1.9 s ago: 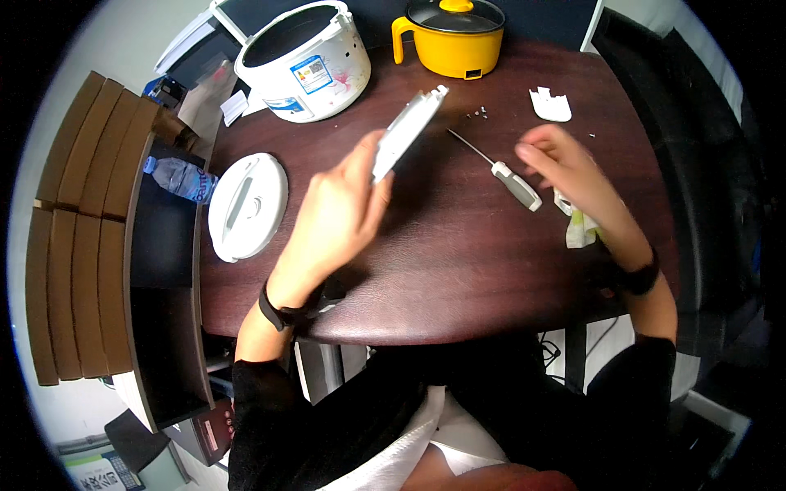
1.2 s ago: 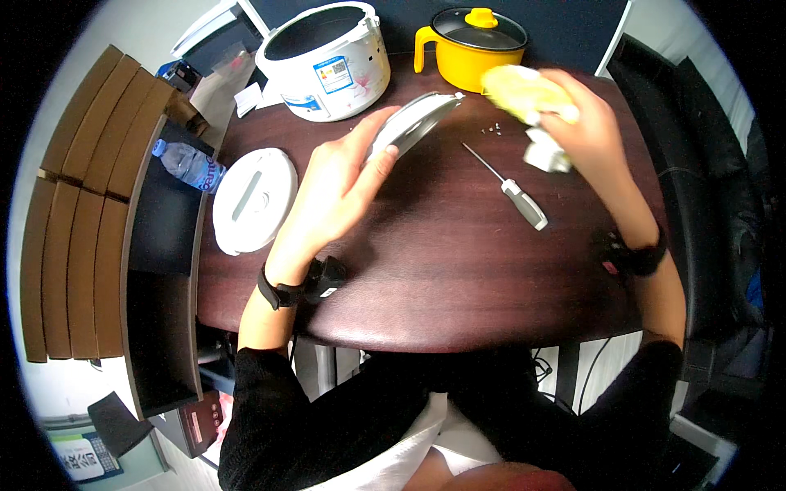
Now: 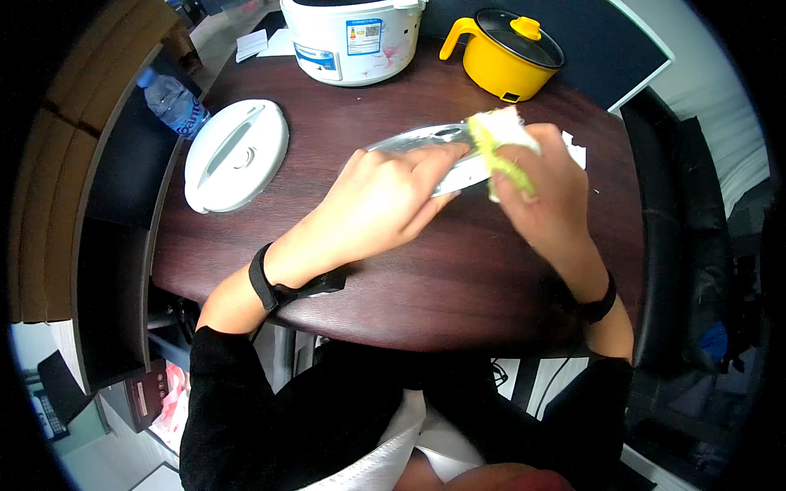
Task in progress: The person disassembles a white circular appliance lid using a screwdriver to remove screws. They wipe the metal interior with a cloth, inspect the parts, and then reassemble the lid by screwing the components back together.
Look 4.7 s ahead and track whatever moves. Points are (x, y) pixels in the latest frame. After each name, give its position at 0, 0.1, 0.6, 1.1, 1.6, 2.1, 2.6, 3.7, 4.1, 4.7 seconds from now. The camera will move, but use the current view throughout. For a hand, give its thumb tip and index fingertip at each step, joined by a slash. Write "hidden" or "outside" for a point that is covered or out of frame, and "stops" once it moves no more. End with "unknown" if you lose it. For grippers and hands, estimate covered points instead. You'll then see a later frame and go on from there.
dimpled metal inner lid with white rim: (430, 150) (423, 146) (414, 155) (393, 132) (423, 156) (438, 170) (428, 153) (439, 182) (423, 161) (476, 130)
green and white cloth: (504, 147) (485, 152) (493, 138) (486, 122) (496, 172) (567, 179) (537, 185) (471, 247) stops
left hand: (440, 192)/(461, 146) (436, 192)/(456, 147) (384, 190)/(406, 143) (346, 172)/(350, 122) (421, 194)/(417, 132) (414, 191)/(419, 153) (421, 180)/(413, 134) (421, 206)/(423, 166) (391, 179)/(399, 162) (397, 180)/(383, 85)
right hand: (491, 179)/(498, 155) (478, 185)/(484, 161) (500, 124)/(491, 115) (470, 147)/(478, 95) (488, 172)/(510, 126) (573, 159)/(582, 132) (533, 205)/(545, 168) (476, 199)/(478, 163) (511, 222)/(525, 186) (535, 192)/(519, 175)

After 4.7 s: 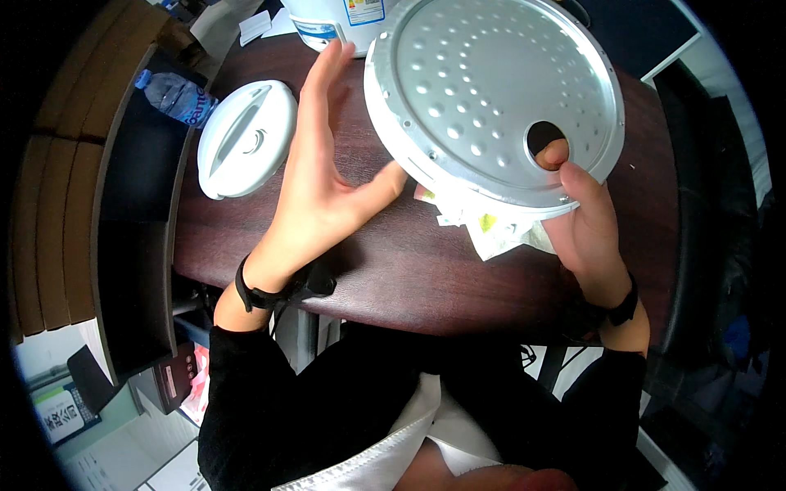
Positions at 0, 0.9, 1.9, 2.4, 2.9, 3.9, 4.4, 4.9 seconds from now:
dimpled metal inner lid with white rim: (494, 98) (476, 90) (473, 120) (466, 131) (469, 163) (549, 188) (545, 203) (550, 186)
white outer lid with handle: (247, 139) (247, 139) (247, 139) (248, 124) (279, 79) (512, 122) (522, 129) (516, 136)
left hand: (404, 160)/(377, 54) (414, 145)/(413, 104) (271, 127)/(247, 115) (220, 117)/(217, 113) (258, 76)/(282, 56) (470, 79)/(469, 79) (483, 84)/(478, 83) (477, 93)/(480, 91)
right hand: (565, 171)/(546, 150) (526, 163)/(510, 150) (518, 163)/(509, 142) (503, 170)/(487, 170) (531, 173)/(498, 187) (615, 127)/(559, 97) (625, 140)/(565, 95) (595, 139)/(546, 111)

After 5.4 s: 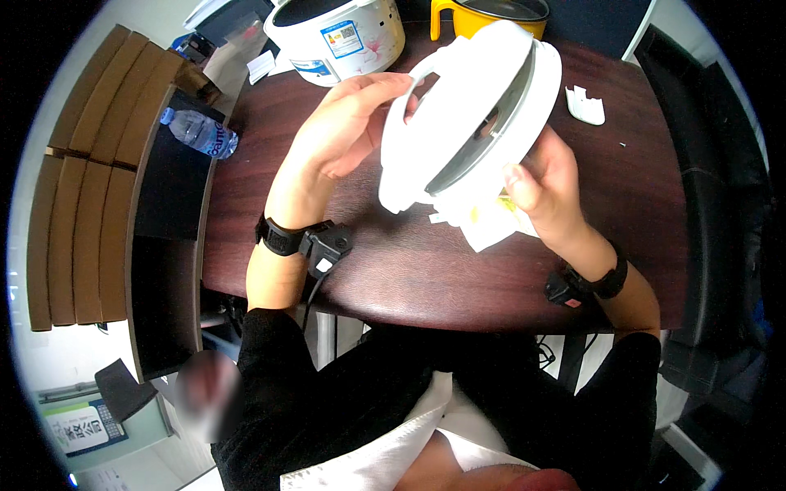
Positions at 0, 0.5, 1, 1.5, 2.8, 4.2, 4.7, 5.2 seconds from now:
dimpled metal inner lid with white rim: (506, 133) (507, 109) (506, 145) (490, 224) (464, 159) (396, 101) (387, 114) (389, 118)
white outer lid with handle: (452, 113) (418, 90) (402, 81) (487, 119) (325, 135) (286, 158) stops
screwdriver with grey and white handle: hidden hidden hidden hidden hidden (528, 163) (542, 181) (531, 175)
left hand: (404, 77)/(420, 84) (379, 71)/(399, 71) (363, 56)/(385, 47) (429, 83)/(440, 70) (296, 113)/(291, 104) (352, 114)/(363, 104) (350, 127)/(359, 124) (351, 129)/(358, 130)
right hand: (499, 170)/(489, 112) (504, 195)/(500, 131) (582, 85)/(512, 82) (575, 125)/(517, 108) (544, 139)/(511, 140) (532, 174)/(546, 160) (546, 184)/(553, 204) (535, 183)/(549, 189)

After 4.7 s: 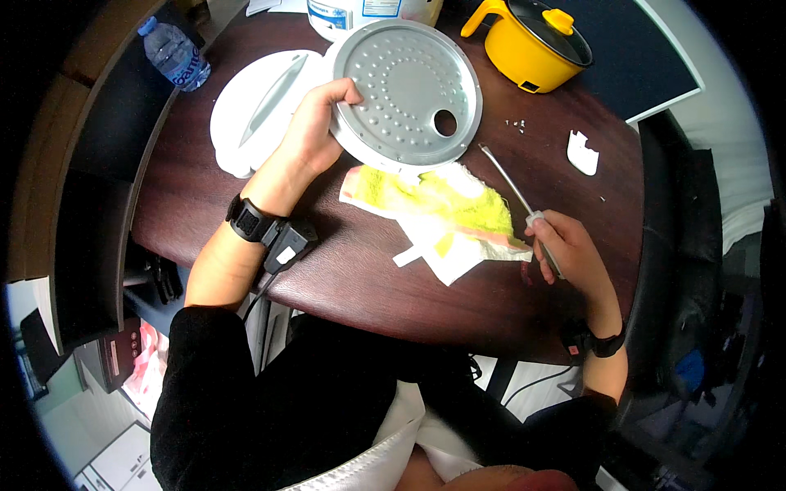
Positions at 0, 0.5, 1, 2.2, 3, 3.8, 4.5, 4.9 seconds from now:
green and white cloth: (440, 216) (440, 216) (440, 216) (440, 216) (440, 216) (487, 230) (584, 236) (584, 236)
screwdriver with grey and white handle: (533, 216) (524, 207) (528, 191) (527, 203) (530, 194) (536, 257) (520, 217) (508, 222)
left hand: (357, 95)/(366, 95) (356, 97)/(362, 101) (360, 98)/(359, 104) (362, 98)/(362, 103) (366, 101)/(365, 102) (339, 90)/(341, 93) (351, 97)/(355, 101) (355, 101)/(358, 102)
right hand: (537, 221)/(535, 240) (527, 217)/(536, 225) (529, 204)/(547, 202) (536, 199)/(535, 228) (533, 205)/(553, 206) (541, 273)/(545, 251) (527, 223)/(525, 244) (512, 223)/(509, 247)

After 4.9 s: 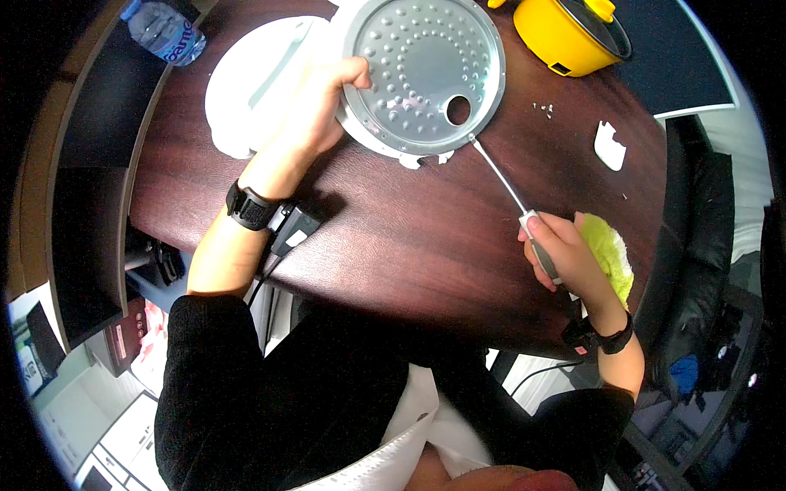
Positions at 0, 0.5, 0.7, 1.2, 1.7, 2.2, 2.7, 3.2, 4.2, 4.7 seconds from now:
screwdriver with grey and white handle: (527, 216) (529, 215) (526, 216) (533, 218) (526, 217) (538, 211) (542, 202) (550, 195) (538, 205) (547, 189)
left hand: (364, 75)/(368, 78) (366, 75)/(367, 81) (365, 78)/(367, 81) (367, 78)/(371, 80) (379, 84)/(380, 91) (375, 83)/(380, 87) (381, 87)/(382, 95) (377, 84)/(380, 90) (370, 81)/(369, 89) (373, 81)/(376, 89)
right hand: (531, 218)/(525, 242) (533, 218)/(528, 242) (531, 221)/(526, 242) (536, 219)/(532, 244) (524, 225)/(523, 249) (535, 225)/(545, 231) (539, 215)/(553, 214) (550, 208)/(564, 205) (536, 218)/(544, 226) (541, 204)/(562, 198)

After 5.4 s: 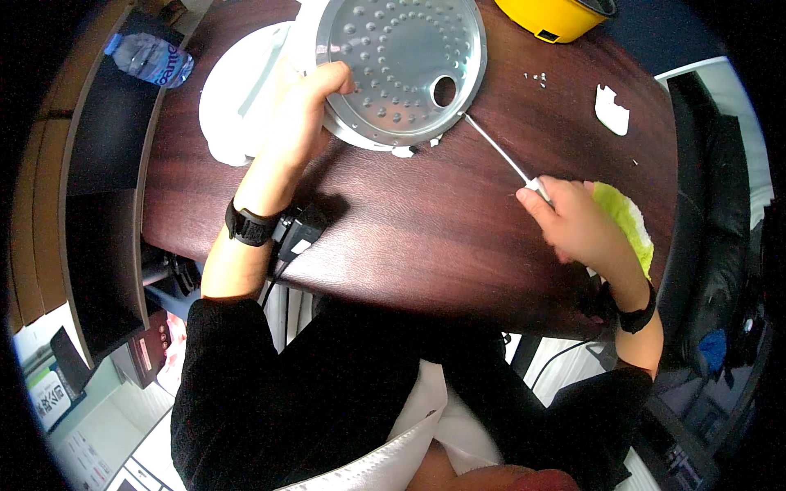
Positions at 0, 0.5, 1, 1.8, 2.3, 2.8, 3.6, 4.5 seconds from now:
screwdriver with grey and white handle: (531, 184) (537, 185) (546, 164) (520, 200) (512, 203) (514, 204) (531, 140) (517, 192)
left hand: (344, 76)/(347, 76) (342, 77)/(350, 75) (346, 74)/(352, 78) (346, 76)/(352, 84) stops
right hand: (521, 195)/(541, 210) (535, 187)/(551, 213) (539, 177)/(566, 174) (516, 183)/(513, 206) (508, 191)/(506, 214) (510, 190)/(509, 215) (537, 147)/(550, 150) (510, 179)/(495, 183)

